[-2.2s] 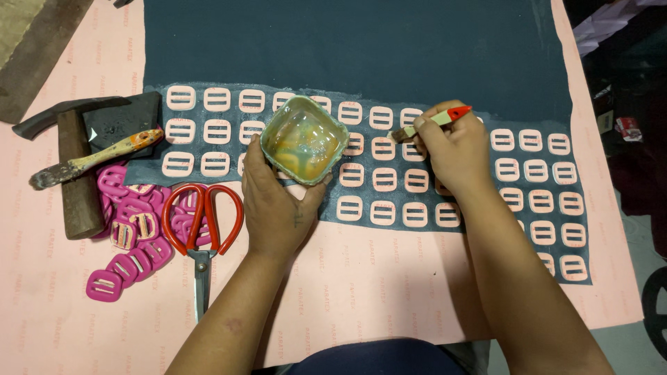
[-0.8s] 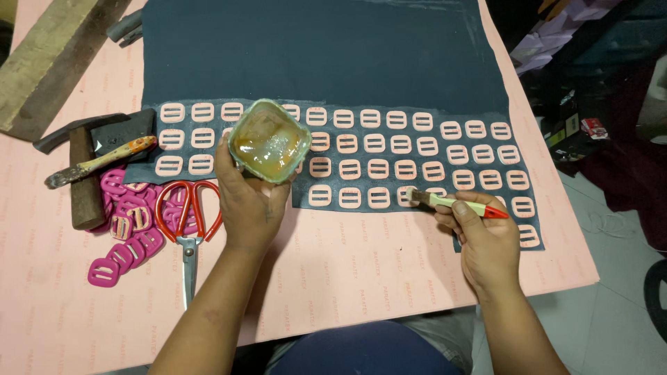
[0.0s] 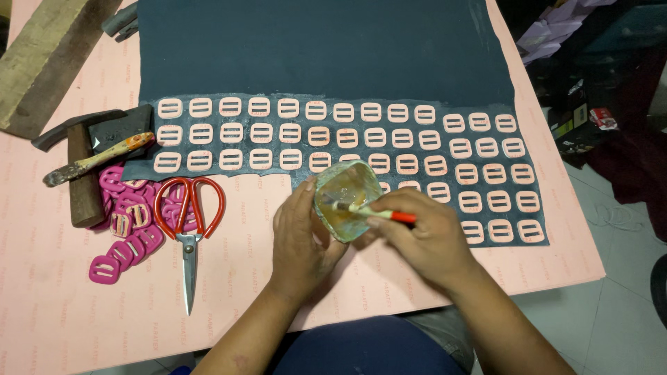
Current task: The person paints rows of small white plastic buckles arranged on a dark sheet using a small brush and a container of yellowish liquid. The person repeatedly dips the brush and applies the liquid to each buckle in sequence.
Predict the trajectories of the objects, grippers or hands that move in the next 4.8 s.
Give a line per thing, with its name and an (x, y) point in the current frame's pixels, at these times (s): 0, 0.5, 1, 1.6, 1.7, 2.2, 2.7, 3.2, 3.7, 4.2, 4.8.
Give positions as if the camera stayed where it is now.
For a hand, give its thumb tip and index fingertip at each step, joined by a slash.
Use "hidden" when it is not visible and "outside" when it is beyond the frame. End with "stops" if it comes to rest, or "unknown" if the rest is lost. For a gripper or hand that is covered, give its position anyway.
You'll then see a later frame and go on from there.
small square greenish container: (348, 199) (274, 122) (279, 130) (282, 133) (282, 132) (283, 132) (283, 132) (281, 133) (284, 133) stops
small brush with red-tipped handle: (373, 211) (411, 139) (405, 131) (424, 117) (425, 122) (393, 135) (426, 128) (425, 129) (406, 144) (428, 144) (410, 152)
left hand: (349, 232)/(309, 185) (298, 156)/(234, 120) (305, 166)/(238, 131) (306, 167)/(241, 131) stops
right hand: (375, 222)/(376, 208) (399, 144)/(404, 135) (386, 130)/(391, 133) (408, 117)/(421, 126) (410, 121)/(420, 129) (377, 138)/(389, 143) (411, 128)/(418, 131) (409, 129)/(417, 139) (388, 141)/(394, 152) (415, 149)/(416, 144) (398, 153)/(396, 145)

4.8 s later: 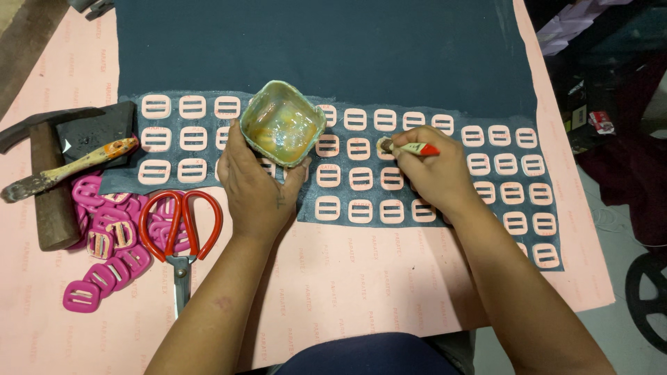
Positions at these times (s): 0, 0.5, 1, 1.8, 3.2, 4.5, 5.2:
small brush with red-tipped handle: (409, 148) (472, 146) (453, 169) (415, 155) (436, 165) (397, 130) (418, 106)
right hand: (396, 148)/(394, 139) (460, 146)/(459, 135) (442, 173)/(435, 166) (407, 159)/(400, 154) (425, 166)/(423, 162) (378, 129)/(393, 135) (403, 105)/(418, 116)

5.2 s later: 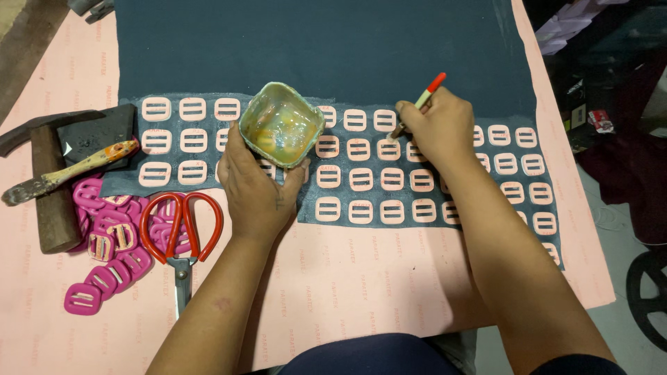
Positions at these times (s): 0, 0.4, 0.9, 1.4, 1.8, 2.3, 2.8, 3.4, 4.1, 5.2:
small brush with red-tipped handle: (417, 106) (407, 117) (438, 126) (419, 137) (429, 136) (423, 155) (429, 135) (418, 157) (417, 160) (417, 147)
right hand: (402, 105)/(418, 116) (393, 119)/(398, 121) (421, 124)/(426, 134) (406, 141)/(409, 138) (415, 144)/(414, 138) (411, 158)/(409, 151) (411, 136)/(415, 128) (409, 162)/(403, 158) (411, 164)/(406, 158) (402, 150)/(405, 144)

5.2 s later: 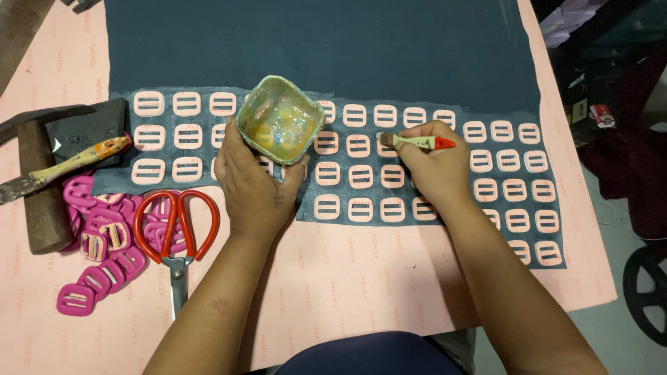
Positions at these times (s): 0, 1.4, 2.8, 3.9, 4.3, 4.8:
small brush with red-tipped handle: (417, 142) (452, 139) (444, 150) (456, 136) (433, 136) (435, 167)
right hand: (402, 145)/(405, 139) (440, 137)/(438, 141) (429, 148)/(428, 149) (444, 134)/(444, 139) (416, 140)/(420, 136) (423, 174)/(413, 169)

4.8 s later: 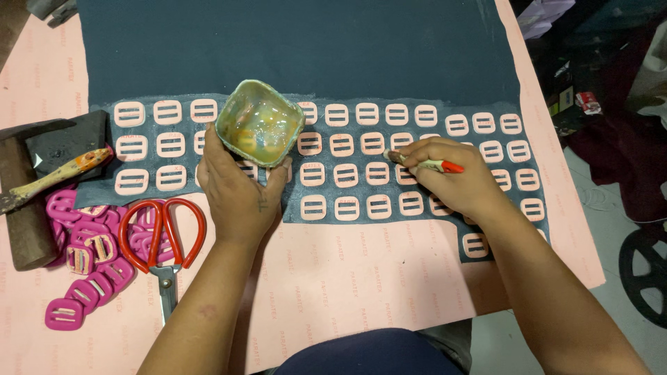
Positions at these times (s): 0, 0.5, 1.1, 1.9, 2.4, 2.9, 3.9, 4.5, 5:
small brush with red-tipped handle: (426, 162) (441, 160) (445, 159) (440, 112) (409, 138) (423, 153) (430, 151) (445, 140) (432, 134)
right hand: (415, 170)/(405, 165) (430, 167)/(421, 160) (430, 162)/(428, 156) (421, 123)/(421, 118) (397, 144)/(391, 137) (411, 161)/(405, 157) (419, 153)/(410, 147) (431, 139)/(426, 137) (417, 140)/(413, 138)

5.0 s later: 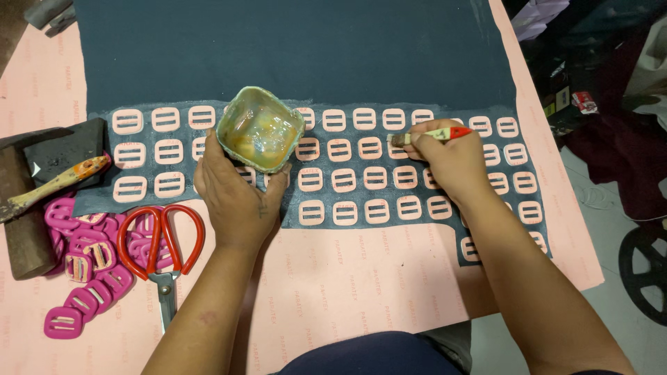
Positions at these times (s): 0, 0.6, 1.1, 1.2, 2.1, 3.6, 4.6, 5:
small square greenish container: (260, 129) (258, 127) (256, 126) (254, 125) (327, 160) (271, 146) (280, 151) (282, 148)
small brush with red-tipped handle: (429, 135) (430, 154) (437, 153) (426, 150) (418, 187) (439, 122) (446, 105) (416, 113)
left hand: (286, 171)/(214, 130) (284, 169)/(212, 127) (282, 168)/(210, 127) (280, 166)/(209, 125) (328, 199)/(284, 150) (298, 184)/(234, 144) (302, 193)/(240, 148) (305, 191)/(242, 146)
right hand: (414, 141)/(410, 139) (419, 154)/(413, 146) (423, 155)/(418, 148) (414, 152)/(410, 147) (411, 193)/(410, 178) (427, 122)/(426, 122) (434, 115)/(441, 115) (407, 124)/(410, 124)

